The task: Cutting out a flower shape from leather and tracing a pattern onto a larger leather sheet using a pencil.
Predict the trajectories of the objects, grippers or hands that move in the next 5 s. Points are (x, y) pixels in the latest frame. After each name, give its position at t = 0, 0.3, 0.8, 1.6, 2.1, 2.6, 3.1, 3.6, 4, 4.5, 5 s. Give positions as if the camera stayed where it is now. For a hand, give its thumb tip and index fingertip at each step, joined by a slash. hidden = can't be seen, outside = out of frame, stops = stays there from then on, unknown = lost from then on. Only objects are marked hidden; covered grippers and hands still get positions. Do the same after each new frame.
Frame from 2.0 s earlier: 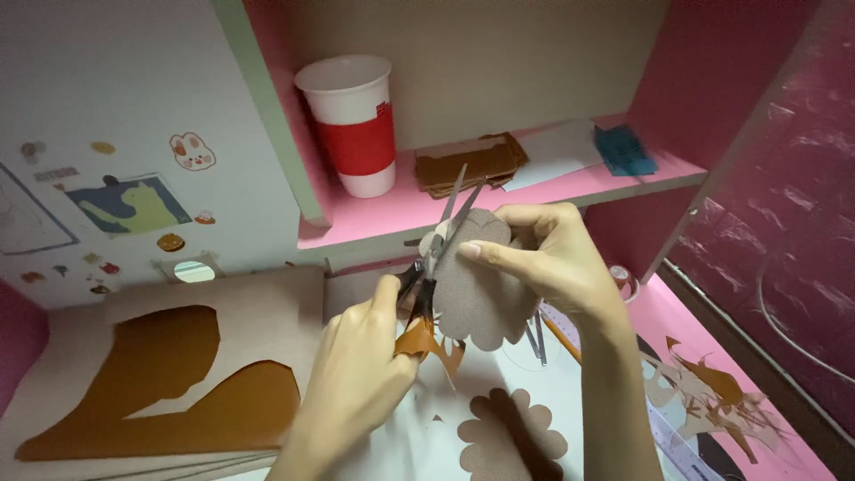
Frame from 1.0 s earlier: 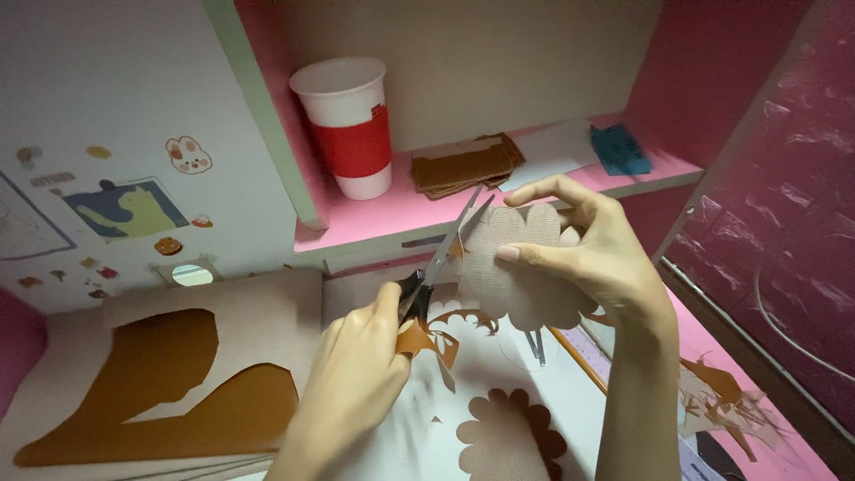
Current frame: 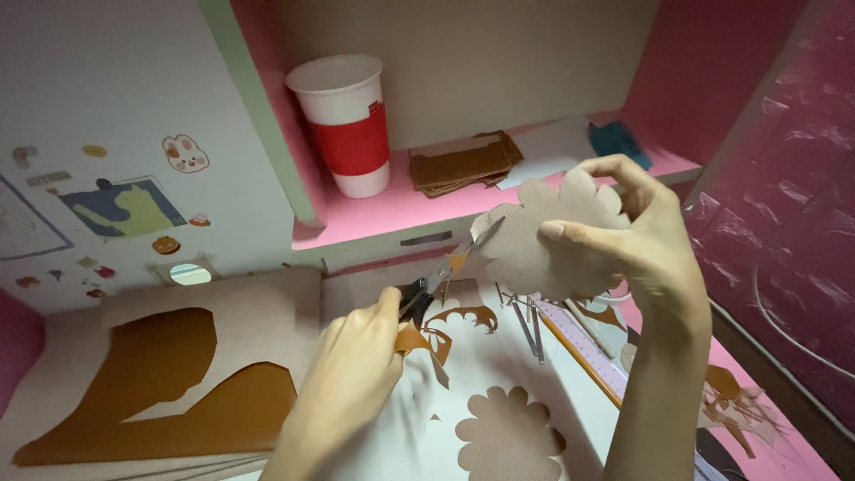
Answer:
orange-handled scissors: (427, 294) (434, 294) (434, 295) (431, 306) (429, 307) (435, 312) (436, 308) (438, 306) (424, 280) (423, 275) (418, 275)
scalloped leather flower: (552, 242) (553, 241) (543, 246) (548, 245) (547, 248) (541, 250) (538, 252) (536, 251) (472, 273) (456, 272) (451, 276)
left hand: (365, 353)/(386, 334) (386, 365)/(389, 339) (383, 365)/(390, 340) (372, 361)/(389, 342) (370, 361)/(388, 344) (390, 367)/(398, 302) (383, 365)/(398, 305) (385, 370)/(394, 344) (401, 347)/(390, 331) (406, 347)/(391, 324) (399, 335)/(392, 318)
right hand: (545, 228)/(573, 183) (544, 225)/(577, 191) (534, 236)/(563, 205) (537, 231)/(559, 191) (532, 236)/(551, 196) (525, 238)/(546, 203) (521, 242)/(542, 220) (522, 229)/(537, 207) (482, 266)/(480, 233) (454, 236)/(457, 246) (448, 231)/(451, 242)

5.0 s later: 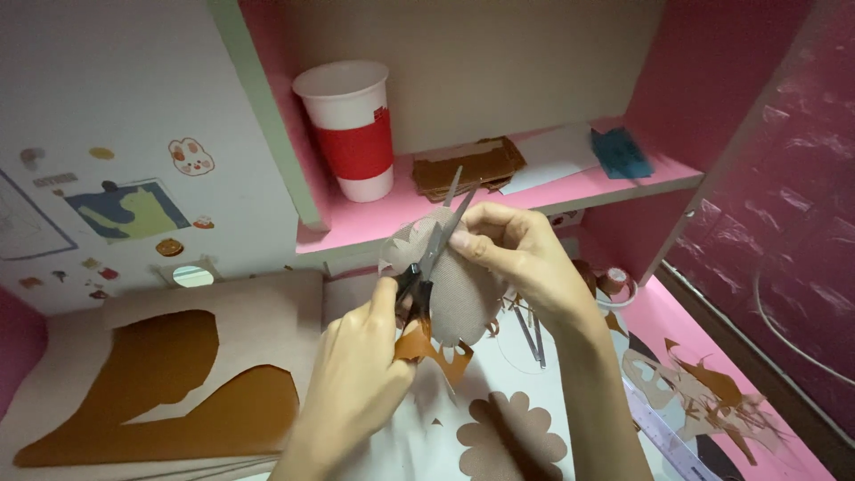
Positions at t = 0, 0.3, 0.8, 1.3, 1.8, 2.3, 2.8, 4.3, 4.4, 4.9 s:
orange-handled scissors: (421, 279) (416, 278) (419, 283) (421, 284) (425, 288) (432, 291) (433, 294) (440, 305) stops
scalloped leather flower: (454, 281) (466, 277) (489, 275) (496, 277) (514, 273) (516, 274) (526, 279) (546, 279) stops
left hand: (402, 339)/(395, 322) (393, 337)/(385, 326) (394, 334)/(385, 329) (391, 341)/(385, 330) (383, 349)/(385, 332) (394, 358)/(393, 332) (381, 367)/(388, 337) (375, 366)/(398, 349) (383, 364)/(398, 349) (385, 365)/(401, 340)
right hand: (452, 236)/(454, 247) (459, 250)/(462, 239) (479, 243)/(478, 232) (482, 246)/(482, 234) (497, 244)/(517, 233) (502, 251)/(504, 237) (510, 259)/(503, 246) (515, 262)/(523, 247) (514, 267)/(518, 250) (514, 270)/(516, 252)

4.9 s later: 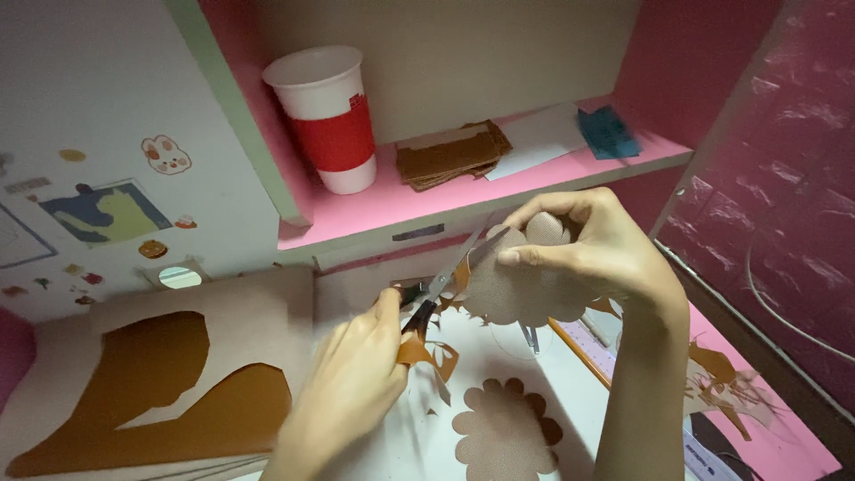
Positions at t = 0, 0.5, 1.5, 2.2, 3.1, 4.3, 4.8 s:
orange-handled scissors: (429, 297) (426, 299) (491, 359) (210, 429) (219, 456) stops
scalloped leather flower: (532, 273) (538, 275) (520, 255) (509, 409) outside outside outside
scalloped leather flower: (506, 430) (506, 430) (506, 430) (506, 430) (501, 387) outside outside
large leather offcut with flower-shaped hole: hidden hidden hidden outside outside outside (560, 444)
left hand: (374, 361)/(390, 335) (361, 358)/(387, 303) (437, 373)/(483, 318) (195, 452)/(186, 434) outside/(311, 475) outside/(352, 477) outside/(313, 462)
right hand: (499, 259)/(502, 240) (502, 260)/(510, 240) (552, 221)/(555, 220) (538, 413)/(537, 380) (527, 384)/(534, 377) outside (570, 452)/(568, 438)

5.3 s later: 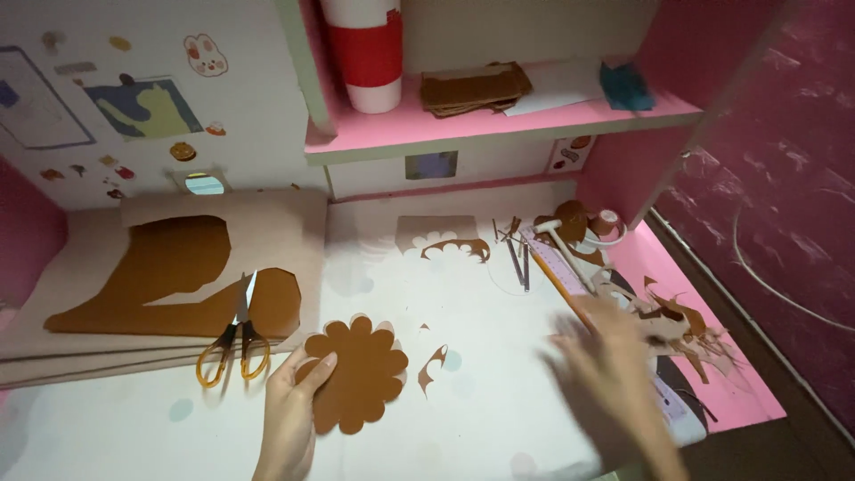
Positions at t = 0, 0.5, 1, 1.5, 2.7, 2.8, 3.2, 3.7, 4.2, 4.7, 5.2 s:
scalloped leather flower: (358, 371) (362, 380) (362, 383) (363, 382) (346, 371) (347, 372) (346, 372) (357, 364) (414, 292) (413, 295) (414, 301)
scalloped leather flower: (354, 374) (357, 382) (357, 386) (359, 384) (343, 373) (344, 374) (344, 374) (358, 365) (417, 297) stops
curved brown scalloped leather scrap: (458, 244) (458, 244) (502, 229) hidden hidden hidden hidden hidden hidden hidden hidden
beige rectangular scalloped leather scrap: (436, 227) (436, 227) (452, 245) (444, 269) (659, 290) stops
small pointed brown leather scrap: (432, 366) (444, 330) hidden hidden hidden hidden hidden hidden hidden hidden hidden
left hand: (333, 354)/(337, 337) (333, 365)/(338, 346) (333, 368)/(342, 349) (336, 367)/(341, 345) (315, 362)/(319, 342) (317, 362)/(321, 344) (316, 364)/(324, 349) (333, 351)/(337, 330) (395, 280)/(398, 267) (389, 275)/(400, 276) (403, 278)/(409, 273)
right hand: (556, 336)/(558, 311) (454, 299)/(442, 310) (526, 214)/(544, 220) (490, 270)/(490, 270) (406, 342)/(426, 320) (408, 331)/(426, 333) (409, 324)/(435, 326) (616, 284)/(621, 289) (498, 251)/(493, 242) (424, 290)/(444, 292) (430, 280)/(447, 291)

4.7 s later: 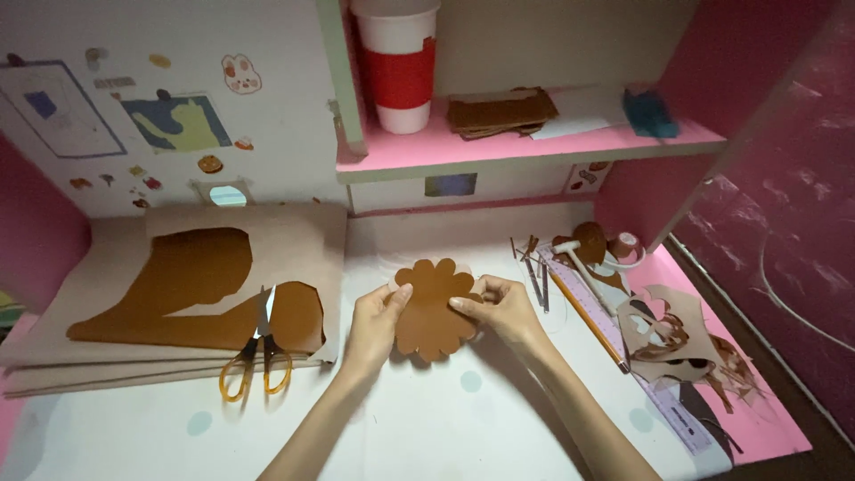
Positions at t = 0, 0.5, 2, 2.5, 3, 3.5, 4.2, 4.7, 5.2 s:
scalloped leather flower: (434, 311) (436, 317) (430, 310) (429, 302) (428, 289) (426, 283) (433, 295) (439, 314) (432, 301)
scalloped leather flower: (434, 309) (435, 315) (430, 308) (430, 309) (431, 335) (430, 327) (434, 308) (439, 311) (432, 297)
left hand: (410, 291)/(420, 292) (426, 294)/(431, 290) (418, 304)/(419, 289) (424, 323)/(412, 298) (418, 320)/(412, 295) (403, 302)/(404, 294) (408, 304)/(409, 293) (426, 326)/(421, 296) (426, 323)/(413, 288)
right hand: (445, 307)/(465, 310) (451, 298)/(468, 309) (447, 317)/(461, 318) (435, 325)/(448, 309) (438, 326)/(444, 306) (433, 339)/(439, 320) (443, 319)/(450, 318) (467, 290)/(474, 326) (446, 313)/(448, 300)

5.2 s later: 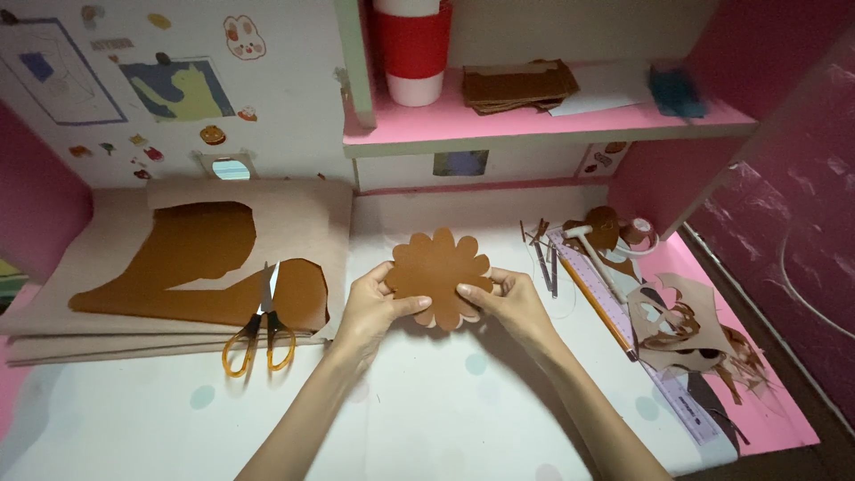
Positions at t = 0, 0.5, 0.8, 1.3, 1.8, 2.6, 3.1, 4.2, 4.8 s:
scalloped leather flower: (440, 282) (440, 279) (441, 276) (445, 277) (441, 272) (437, 276) (438, 277) (492, 298) (485, 293)
scalloped leather flower: (440, 278) (440, 276) (441, 273) (445, 274) (441, 269) (437, 274) (438, 276) (403, 270) (428, 379)
left hand: (433, 304)/(420, 268) (439, 307)/(428, 278) (442, 307)/(427, 275) (439, 296)/(430, 266) (427, 282)/(422, 259) (435, 312)/(425, 273) (434, 310)/(424, 277) (384, 262)/(375, 242) (378, 394)/(421, 394)
right hand: (454, 294)/(456, 282) (461, 289)/(459, 272) (451, 311)/(455, 271) (453, 313)/(460, 269) (455, 303)/(460, 268) (462, 290)/(460, 281) (462, 296)/(457, 284) (488, 282)/(506, 281) (494, 325)/(488, 320)

